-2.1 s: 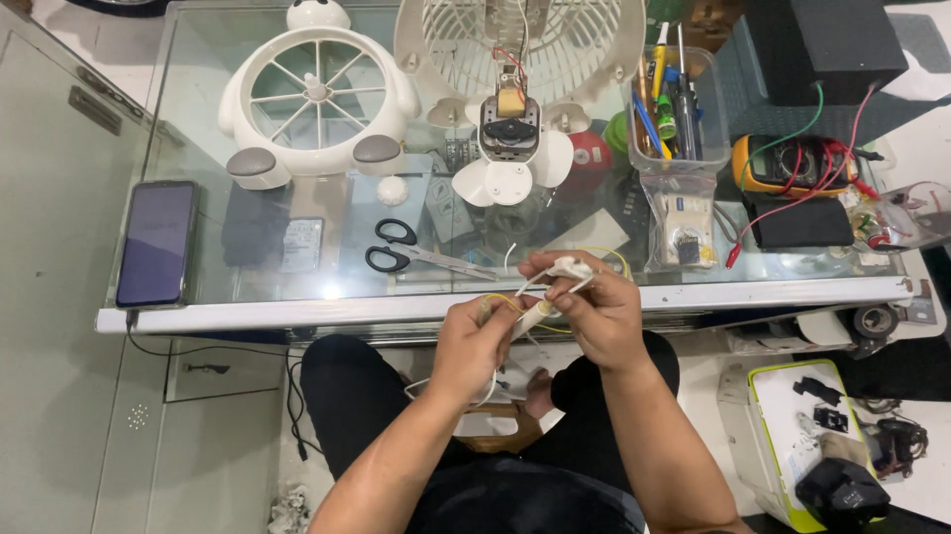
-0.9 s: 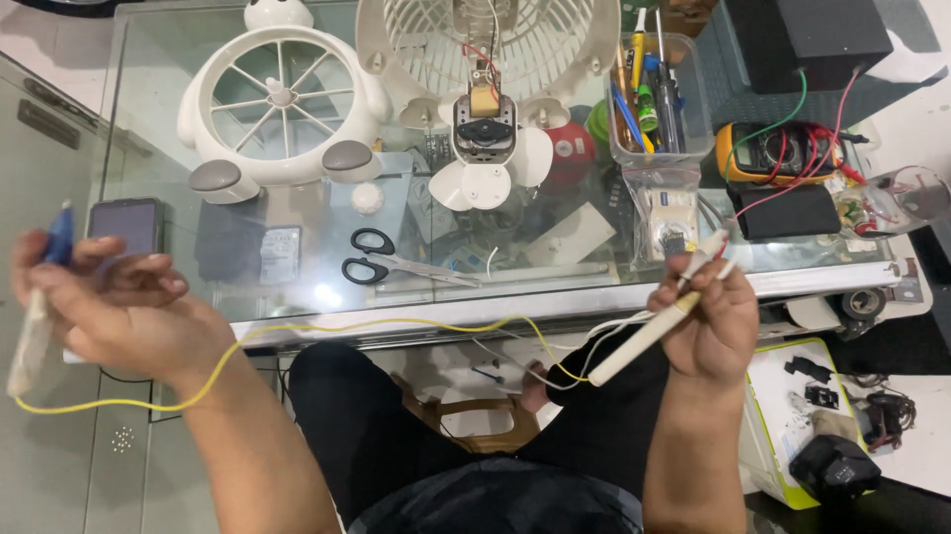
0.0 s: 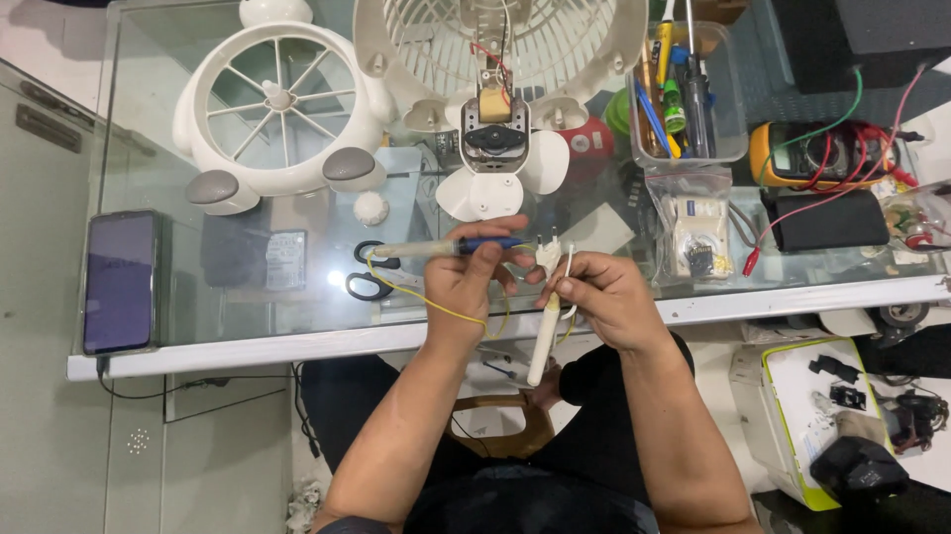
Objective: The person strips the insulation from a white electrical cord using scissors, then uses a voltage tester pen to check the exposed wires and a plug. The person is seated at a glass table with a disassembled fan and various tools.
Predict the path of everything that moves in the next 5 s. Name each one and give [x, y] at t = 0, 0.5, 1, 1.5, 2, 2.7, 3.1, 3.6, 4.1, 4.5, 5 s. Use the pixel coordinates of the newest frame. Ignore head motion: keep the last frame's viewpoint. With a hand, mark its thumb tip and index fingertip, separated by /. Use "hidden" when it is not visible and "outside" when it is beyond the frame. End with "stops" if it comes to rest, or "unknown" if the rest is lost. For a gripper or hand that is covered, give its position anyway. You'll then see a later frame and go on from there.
blue-tipped tester pen with yellow lead and white probe: [446, 248] [454, 251] [456, 252] [461, 248] [472, 244] [451, 258] [458, 259] [455, 259] [445, 259] [466, 261] [467, 263]
white electrical cord with plug: [551, 260] [549, 261] [550, 264] [548, 278] [547, 278] [553, 268] [550, 267] [550, 269] [550, 287] stops
left hand: [493, 238]/[504, 238] [508, 241]/[514, 239] [505, 243]/[512, 241] [493, 234]/[511, 237] [510, 239]/[524, 240] [486, 245]/[500, 244] [500, 247]/[508, 242] [501, 249]/[509, 246] [482, 250]/[495, 249] [512, 255]/[522, 252] [511, 255]/[518, 256]
right hand: [553, 285]/[548, 287] [548, 287]/[544, 288] [548, 290]/[544, 292] [549, 306]/[546, 308] [548, 305]/[543, 308] [553, 299]/[549, 299] [550, 294]/[547, 296] [550, 295]/[547, 298] [553, 317]/[550, 319] stops

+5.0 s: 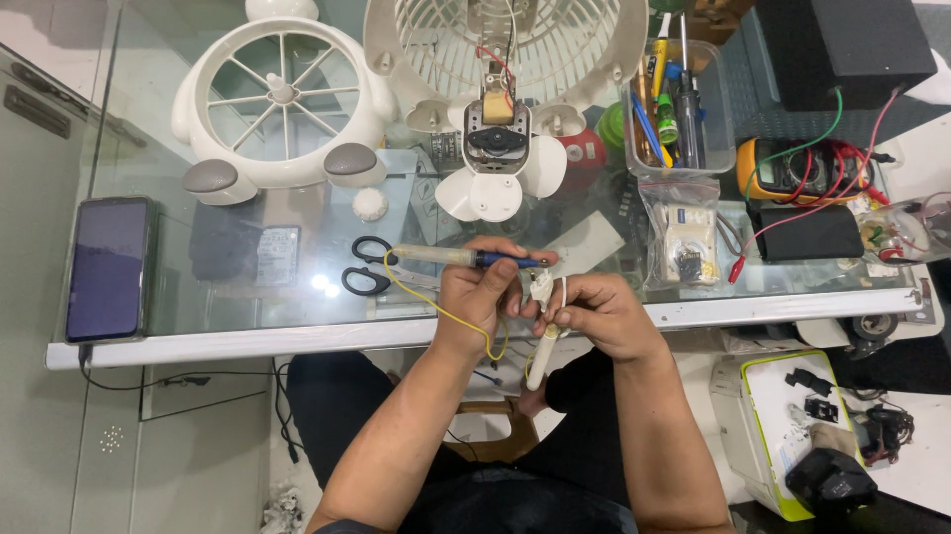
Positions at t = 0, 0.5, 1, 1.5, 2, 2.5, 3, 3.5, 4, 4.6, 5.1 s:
blue-tipped tester pen with yellow lead and white probe: [467, 258] [416, 278] [498, 373] [496, 354] [475, 352] [476, 356] [475, 360] [478, 365] [487, 369] [468, 336] [447, 329]
white electrical cord with plug: [544, 286] [555, 279] [560, 279] [546, 261] [543, 253] [527, 286] [515, 299] [516, 304] [523, 293] [537, 274] [564, 293]
left hand: [511, 252]/[516, 254] [455, 261]/[468, 242] [545, 356]/[520, 317] [530, 329]/[516, 306] [503, 311]/[494, 289] [523, 323]/[530, 304] [519, 324]/[523, 314] [516, 333]/[518, 331] [524, 341]/[526, 338] [513, 298]/[506, 281] [491, 291]/[485, 294]
right hand: [549, 320]/[547, 321] [557, 305]/[554, 308] [548, 311]/[543, 307] [535, 287]/[530, 289] [542, 279]/[531, 272] [521, 303]/[525, 311] [517, 310]/[523, 332] [532, 312]/[525, 343] [534, 299]/[519, 324] [520, 299]/[520, 296] [592, 266]/[585, 238]

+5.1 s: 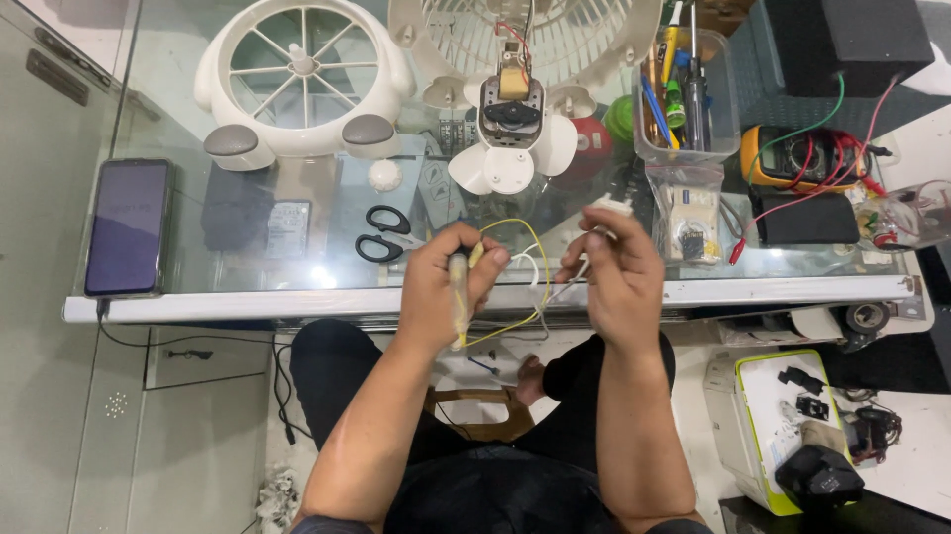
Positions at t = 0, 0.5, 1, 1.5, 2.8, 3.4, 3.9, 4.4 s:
blue-tipped tester pen with yellow lead and white probe: [459, 291] [427, 323] [366, 322] [371, 335] [459, 356] [511, 367] [452, 352] [471, 352]
white electrical cord with plug: [572, 260] [625, 345] [558, 323] [515, 349] [536, 359] [596, 309] [593, 296] [588, 310]
left hand: [502, 254]/[496, 259] [486, 293]/[482, 291] [411, 268]/[418, 268] [404, 272]/[402, 261] [502, 307]/[507, 305] [544, 335]/[542, 328] [491, 320]/[493, 310] [513, 331]/[511, 310]
right hand: [599, 235]/[594, 208] [567, 329]/[564, 306] [586, 315]/[540, 318] [510, 358]/[484, 334] [529, 352]/[514, 348] [546, 304]/[546, 309] [560, 287]/[544, 281] [563, 307]/[547, 296]

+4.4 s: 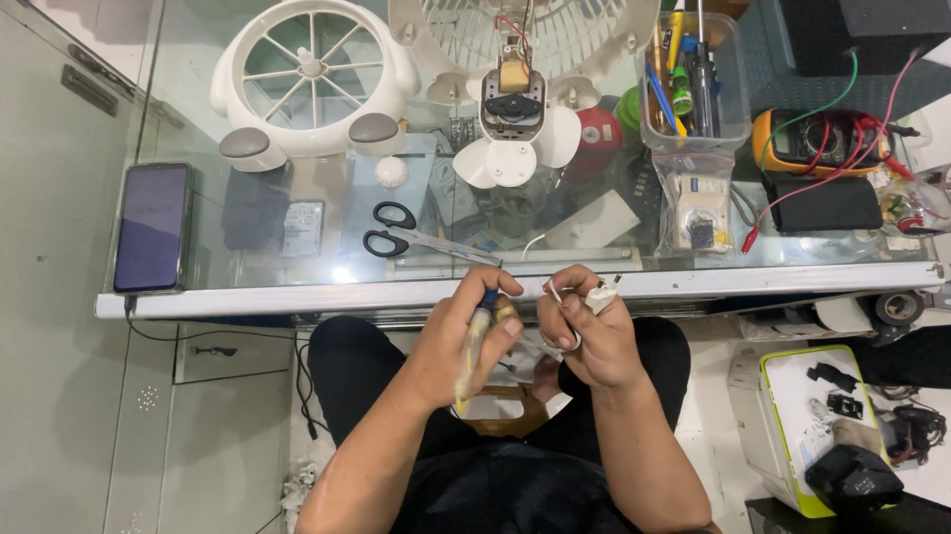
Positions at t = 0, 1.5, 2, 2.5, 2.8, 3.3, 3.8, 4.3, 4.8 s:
blue-tipped tester pen with yellow lead and white probe: [474, 341] [471, 321] [485, 310] [592, 293] [590, 248] [552, 223] [529, 226] [587, 191] [567, 187]
white electrical cord with plug: [593, 301] [587, 302] [529, 362] [632, 354] [619, 290] [586, 288] [573, 283] [594, 258] [538, 270]
left hand: [514, 320]/[513, 300] [520, 310]/[525, 295] [521, 299]/[527, 283] [492, 274]/[494, 253] [511, 297]/[517, 278] [512, 285]/[515, 268] [534, 249]/[537, 232] [527, 297]/[530, 281] [545, 289]/[549, 270]
right hand: [568, 298]/[552, 287] [568, 292]/[550, 279] [523, 409]/[480, 331] [590, 341]/[590, 322] [581, 270]/[577, 247] [566, 280]/[539, 276] [556, 287]/[534, 301] [575, 238]/[560, 223] [515, 270]/[534, 204]

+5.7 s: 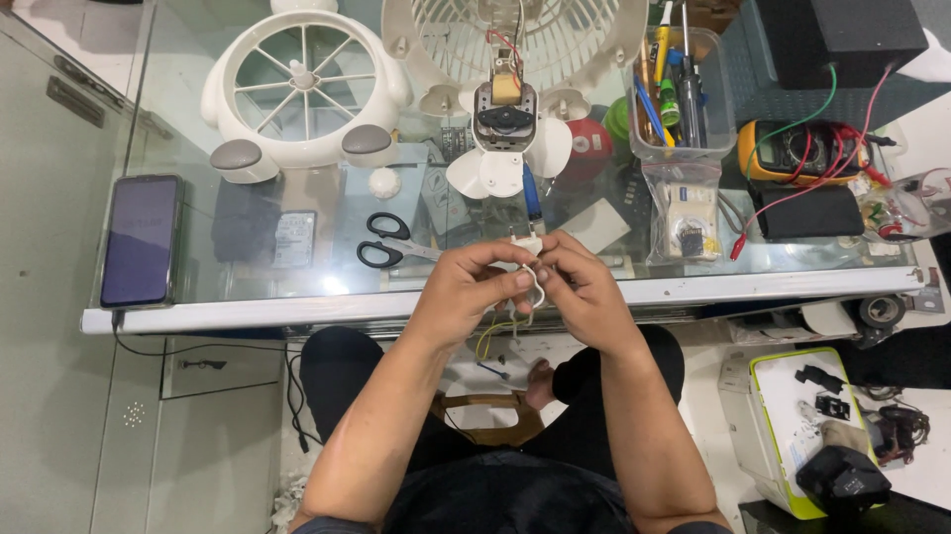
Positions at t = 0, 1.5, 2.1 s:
blue-tipped tester pen with yellow lead and white probe: [535, 220] [628, 140] [597, 182]
white electrical cord with plug: [530, 261] [523, 239] [514, 259]
left hand: [534, 280]/[536, 264] [515, 256]/[517, 243] [516, 280]/[517, 266]
right hand: [536, 263]/[530, 279] [666, 141]/[645, 132] [621, 177]/[612, 146]

